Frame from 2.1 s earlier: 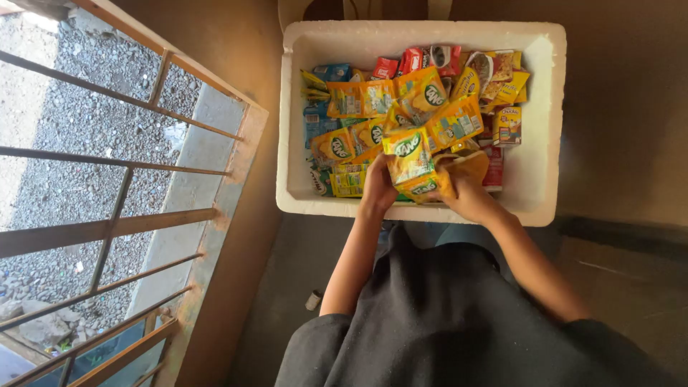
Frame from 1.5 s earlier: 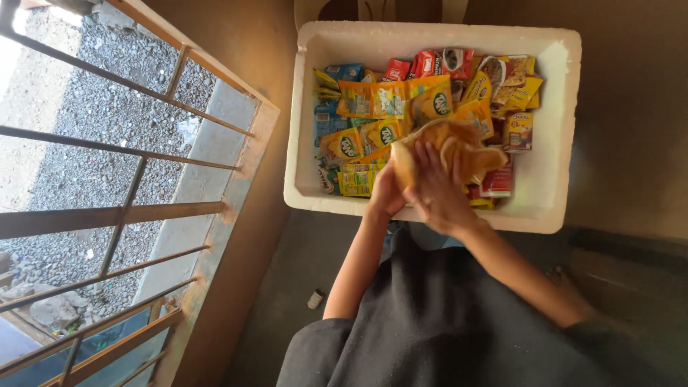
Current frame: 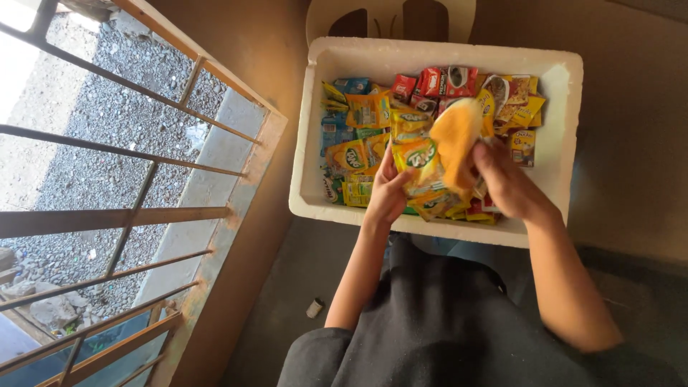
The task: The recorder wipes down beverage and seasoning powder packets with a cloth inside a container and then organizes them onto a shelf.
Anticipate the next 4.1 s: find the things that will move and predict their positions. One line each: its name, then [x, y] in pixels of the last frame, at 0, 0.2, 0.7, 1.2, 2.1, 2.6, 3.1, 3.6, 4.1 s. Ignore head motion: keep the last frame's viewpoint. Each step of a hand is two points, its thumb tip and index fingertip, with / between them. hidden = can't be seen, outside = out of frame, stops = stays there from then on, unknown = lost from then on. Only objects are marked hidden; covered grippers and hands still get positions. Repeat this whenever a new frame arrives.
orange cloth with pale trim: [456, 140] [436, 150] [497, 159] [445, 181] [427, 158] [427, 185] [468, 190] [459, 167] [466, 185]
strip of yellow Tang sachets: [415, 156] [413, 133] [436, 182] [428, 159] [410, 141] [419, 150] [435, 177] [437, 170] [439, 181]
left hand: [414, 170]/[399, 133] [428, 174]/[428, 149] [416, 178]/[427, 159] [389, 157]/[411, 145] [394, 173]/[414, 163] [398, 170]/[429, 171] [436, 200]/[445, 190] [392, 180]/[425, 170] [409, 169]/[407, 192]
right hand: [481, 149]/[464, 168] [428, 181]/[421, 154] [508, 134]/[493, 131] [445, 189]/[452, 172] [400, 204]/[405, 149] [427, 188]/[438, 153] [480, 167]/[461, 164] [461, 169]/[457, 157] [459, 167]/[453, 171]

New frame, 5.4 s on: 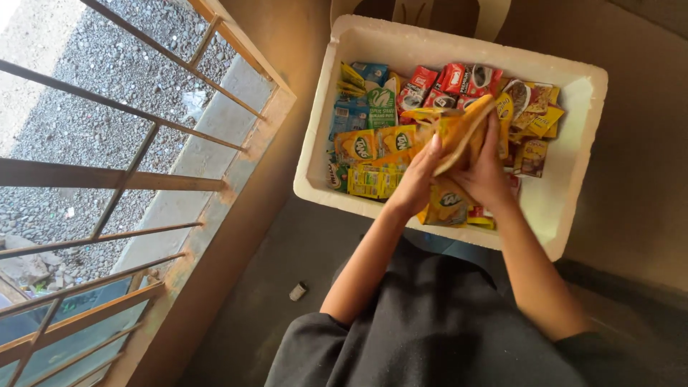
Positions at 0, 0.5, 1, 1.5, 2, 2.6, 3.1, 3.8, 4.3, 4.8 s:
orange cloth with pale trim: [464, 135] [475, 162] [438, 182] [473, 171] [462, 157] [451, 201] [454, 211] [465, 184] [506, 119] [510, 116]
strip of yellow Tang sachets: [443, 172] [448, 174] [420, 153] [404, 174] [441, 174] [438, 187] [441, 188] [443, 175] [466, 169] [490, 166]
left hand: [433, 141]/[451, 135] [448, 167]/[452, 141] [380, 130]/[380, 103] [370, 142]/[349, 118] [429, 147]/[457, 140] [438, 180]/[445, 172] [437, 176]/[449, 171] [410, 153]/[442, 147] [461, 140]/[450, 101] [479, 180]/[467, 136]
right hand: [455, 144]/[474, 120] [482, 140]/[475, 135] [434, 190]/[437, 166] [521, 160]/[496, 153] [447, 166]/[458, 139] [459, 180]/[461, 177] [462, 179]/[458, 177] [448, 191]/[446, 179] [495, 144]/[504, 124] [520, 135]/[524, 110]

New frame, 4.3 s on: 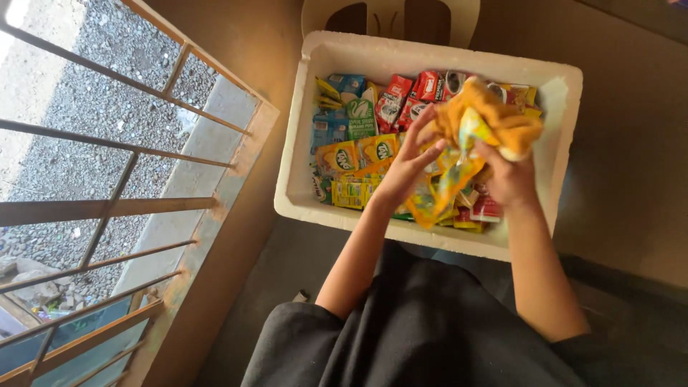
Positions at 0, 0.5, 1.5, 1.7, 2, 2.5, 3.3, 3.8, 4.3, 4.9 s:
orange cloth with pale trim: [489, 120] [493, 117] [461, 148] [466, 169] [475, 171] [472, 161] [562, 126] [479, 168] [468, 162] [440, 190]
strip of yellow Tang sachets: [451, 172] [477, 168] [448, 205] [438, 206] [441, 197] [415, 131] [354, 133] [395, 139] [423, 155] [411, 151]
left hand: [442, 145]/[432, 106] [468, 182]/[454, 138] [449, 191]/[452, 154] [442, 207]/[445, 162] [437, 206]/[444, 164] [405, 143]/[406, 125] [326, 140]/[318, 122] [386, 142]/[395, 126] [422, 166]/[444, 167] [401, 150]/[416, 159]
right hand: [480, 146]/[487, 125] [503, 136]/[507, 110] [441, 162]/[477, 111] [461, 149]/[473, 149] [481, 137]/[480, 133] [493, 145]/[468, 124] [621, 192]/[591, 125] [503, 176]/[513, 131] [472, 144]/[471, 127] [433, 176]/[432, 166]

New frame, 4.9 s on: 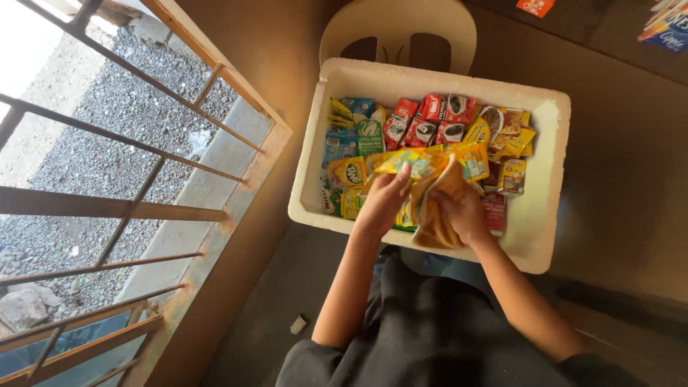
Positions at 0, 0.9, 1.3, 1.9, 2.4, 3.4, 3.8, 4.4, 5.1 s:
orange cloth with pale trim: [441, 204] [445, 198] [415, 219] [443, 210] [435, 215] [432, 217] [437, 227] [464, 186] [437, 220]
strip of yellow Tang sachets: [414, 167] [403, 179] [382, 164] [412, 165] [403, 161] [421, 175] [407, 164] [401, 177] [401, 162]
left hand: [405, 166]/[418, 175] [419, 174]/[425, 185] [349, 148]/[376, 133] [410, 165]/[424, 162] [412, 165]/[417, 154] [415, 185]/[426, 191] [382, 153]/[401, 145] [377, 171]/[386, 165] [389, 160]/[400, 149]
right hand: [435, 191]/[434, 182] [441, 175]/[435, 181] [401, 220]/[410, 208] [435, 200]/[434, 190] [429, 199]/[431, 189] [446, 185]/[439, 183] [428, 221]/[427, 198] [492, 197]/[512, 172] [447, 206]/[443, 169]

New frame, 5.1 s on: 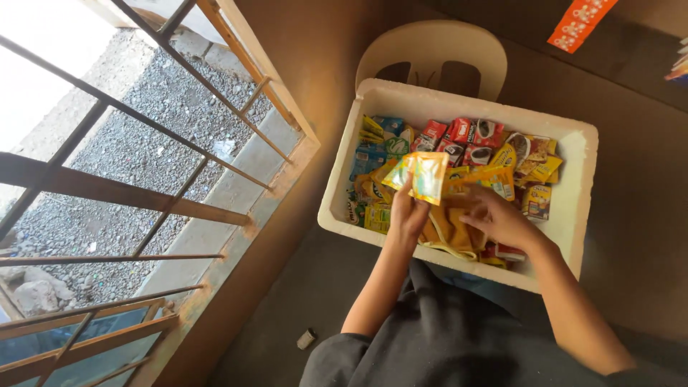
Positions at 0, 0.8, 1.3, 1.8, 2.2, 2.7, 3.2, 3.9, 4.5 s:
strip of yellow Tang sachets: [419, 176] [451, 202] [471, 164] [476, 154] [478, 174] [460, 135] [450, 165] [427, 153] [434, 164]
left hand: [407, 174]/[419, 164] [440, 196]/[444, 180] [462, 174]/[456, 152] [473, 165]/[469, 150] [475, 181]/[470, 157] [464, 140]/[451, 122] [444, 156]/[428, 144] [449, 169]/[420, 137] [451, 178]/[423, 149]
right hand: [463, 221]/[461, 186] [449, 183]/[445, 172] [480, 184]/[485, 162] [508, 172]/[504, 151] [501, 162]/[503, 157] [444, 196]/[443, 180] [480, 164]/[469, 156] [461, 187]/[446, 161] [472, 170]/[468, 159]

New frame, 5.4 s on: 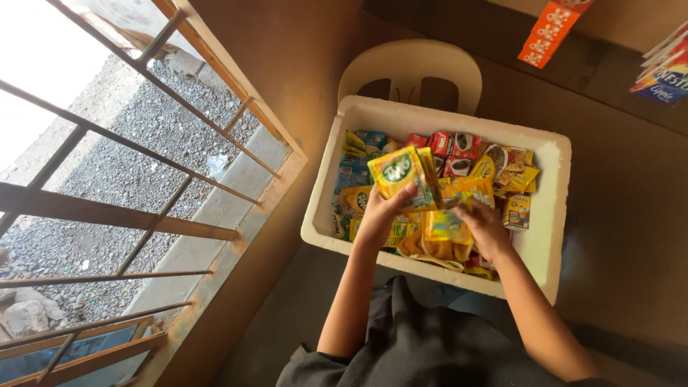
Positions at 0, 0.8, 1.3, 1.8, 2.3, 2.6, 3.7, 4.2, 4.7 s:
strip of yellow Tang sachets: [409, 181] [428, 209] [421, 198] [444, 185] [495, 164] [600, 154] [652, 99] [639, 101] [646, 94]
left hand: [409, 188]/[406, 172] [404, 206]/[433, 202] [423, 199]/[412, 192] [447, 195]/[434, 178] [501, 179]/[482, 152] [595, 169]/[565, 126] [613, 149]/[617, 123] [603, 148]/[598, 128] [598, 146]/[588, 134]
right hand: [453, 211]/[448, 203] [433, 233]/[451, 168] [436, 204]/[442, 181] [463, 193]/[466, 175] [507, 185]/[508, 154] [584, 182]/[594, 148] [643, 107]/[676, 96] [640, 105]/[658, 104] [631, 121]/outside

